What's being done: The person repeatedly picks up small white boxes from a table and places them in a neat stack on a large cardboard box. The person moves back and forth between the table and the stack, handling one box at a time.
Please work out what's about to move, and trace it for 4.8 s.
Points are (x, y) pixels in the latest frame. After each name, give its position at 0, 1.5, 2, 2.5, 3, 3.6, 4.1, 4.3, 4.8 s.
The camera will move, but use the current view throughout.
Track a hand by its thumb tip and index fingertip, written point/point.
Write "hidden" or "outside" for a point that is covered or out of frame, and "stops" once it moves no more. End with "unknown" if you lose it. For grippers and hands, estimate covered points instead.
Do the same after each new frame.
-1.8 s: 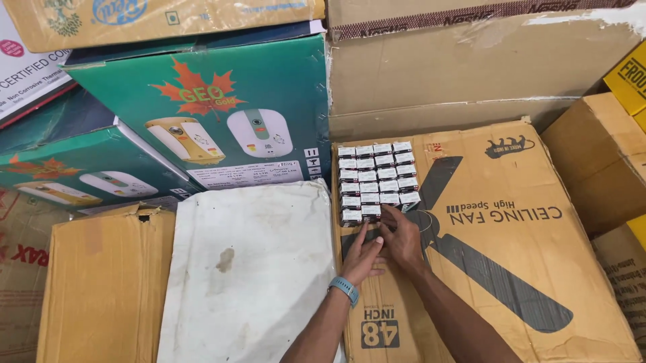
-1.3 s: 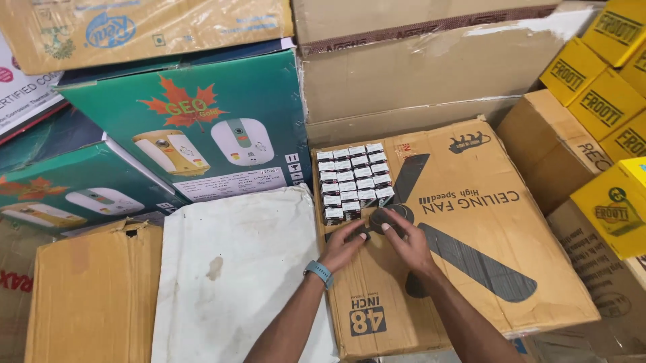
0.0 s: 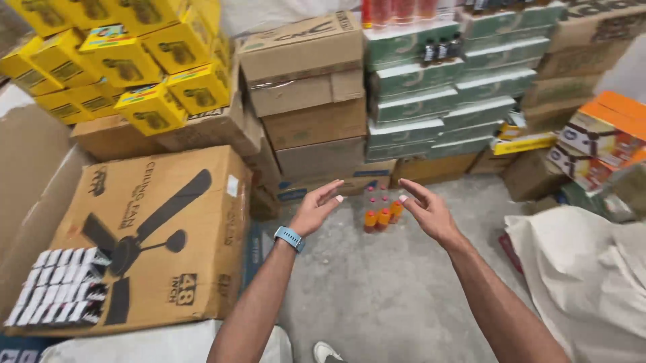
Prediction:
left hand: (342, 201)/(343, 181) outside outside outside outside outside outside outside outside/(639, 184)
right hand: (402, 201)/(400, 180) outside outside outside outside outside outside outside outside

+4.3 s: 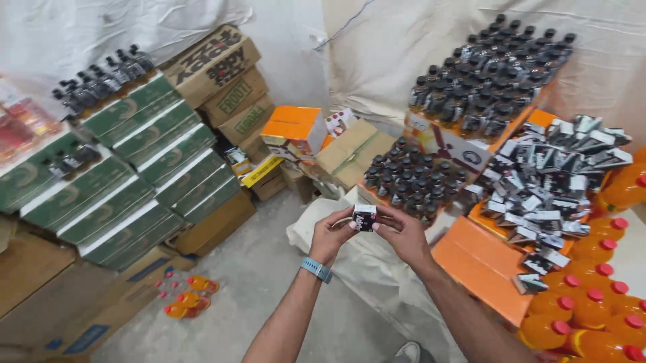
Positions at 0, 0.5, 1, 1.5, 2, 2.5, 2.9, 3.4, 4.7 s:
small black-and-white drink carton: (364, 217) (188, 261) (14, 349) outside outside outside outside outside outside
left hand: (357, 225)/(352, 208) (189, 270)/(180, 255) (23, 358)/(7, 353) outside outside outside outside outside outside
right hand: (373, 228)/(376, 206) (202, 267)/(198, 245) (33, 342)/(14, 329) outside outside outside outside outside outside

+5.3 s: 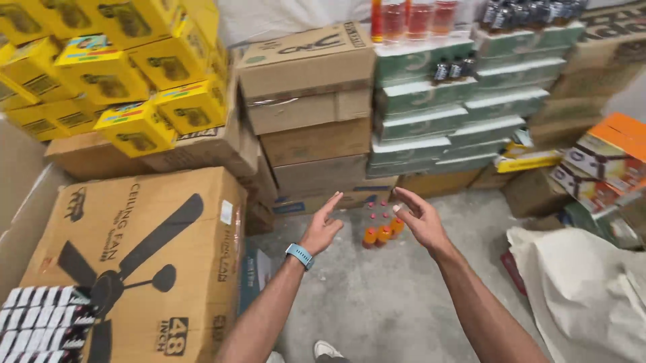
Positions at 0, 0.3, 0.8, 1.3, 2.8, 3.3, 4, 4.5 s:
left hand: (340, 225)/(344, 194) (465, 252)/(477, 217) outside outside outside outside outside outside
right hand: (394, 210)/(395, 187) (537, 262)/(544, 235) outside outside outside outside outside outside

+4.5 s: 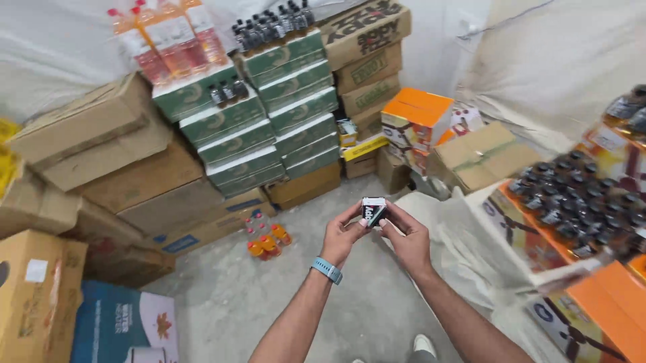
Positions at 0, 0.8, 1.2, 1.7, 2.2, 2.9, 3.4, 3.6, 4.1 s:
small black-and-white drink carton: (373, 211) (118, 249) (31, 291) outside outside outside outside stops
left hand: (367, 222)/(362, 201) (130, 260)/(115, 253) (51, 301)/(38, 301) outside outside outside outside outside outside
right hand: (381, 222)/(387, 201) (139, 250)/(128, 234) (56, 286)/(43, 278) outside outside outside outside outside outside

